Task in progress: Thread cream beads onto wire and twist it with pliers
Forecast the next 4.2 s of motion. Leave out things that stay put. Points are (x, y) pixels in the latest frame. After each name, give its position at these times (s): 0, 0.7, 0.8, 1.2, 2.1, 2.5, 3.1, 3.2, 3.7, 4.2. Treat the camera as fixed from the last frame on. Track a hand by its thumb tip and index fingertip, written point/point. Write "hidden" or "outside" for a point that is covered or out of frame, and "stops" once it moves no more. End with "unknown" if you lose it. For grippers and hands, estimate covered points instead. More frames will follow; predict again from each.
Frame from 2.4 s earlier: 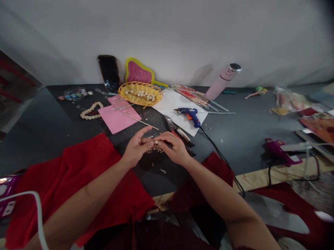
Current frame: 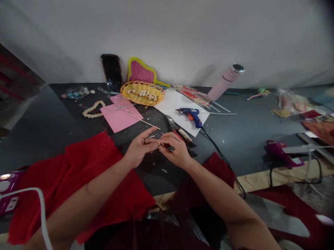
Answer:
red-handled pliers: (176, 129) (176, 129) (176, 129) (176, 131) (164, 136) (161, 137) (160, 136) (160, 136) (159, 139) (157, 138)
small cream bead piece on wire: (160, 144) (155, 137) (154, 137) (153, 137) (144, 129) (141, 128) stops
left hand: (159, 145)/(156, 128) (155, 138)/(149, 126) (154, 137)/(148, 126) (152, 136)/(147, 127) (144, 129)/(137, 121) (141, 127)/(133, 119) stops
right hand: (161, 146)/(158, 143) (179, 131)/(177, 130) (180, 131)/(180, 132) (177, 139)/(181, 136) (173, 146)/(163, 139) (175, 145)/(164, 139) (173, 144)/(164, 140) (173, 144)/(164, 141) (168, 146)/(160, 132) (167, 145)/(160, 131)

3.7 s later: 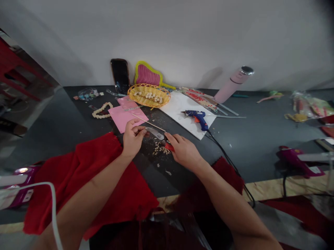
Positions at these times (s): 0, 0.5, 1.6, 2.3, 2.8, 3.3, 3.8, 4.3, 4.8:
left hand: (147, 130)/(140, 121) (146, 129)/(139, 121) (150, 131)/(148, 126) (148, 130)/(148, 131) (147, 131)/(147, 133) stops

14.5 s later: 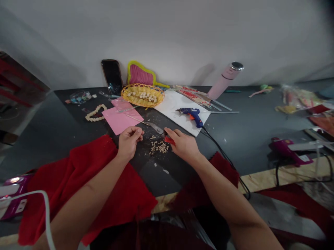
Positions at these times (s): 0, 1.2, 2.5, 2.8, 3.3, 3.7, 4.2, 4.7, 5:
red-handled pliers: (165, 135) (174, 128) (171, 130) stops
small cream bead piece on wire: (142, 131) (154, 137) (151, 135) (154, 136) (155, 137) (156, 138) (156, 138) (159, 139) (159, 141)
left hand: (143, 130)/(141, 131) (152, 140)/(156, 138) (149, 137)/(152, 134) (154, 139)/(155, 135) (155, 140)/(155, 136) (155, 140)/(156, 137) (155, 140)/(155, 137) (157, 141)/(158, 139) (159, 143)/(160, 142)
right hand: (172, 141)/(166, 128) (174, 134)/(176, 124) (166, 149)/(165, 149) (167, 149)/(164, 149) (168, 147)/(165, 147) (171, 143)/(165, 144) (169, 147)/(166, 147) (166, 142)/(163, 143) (164, 142)/(162, 143)

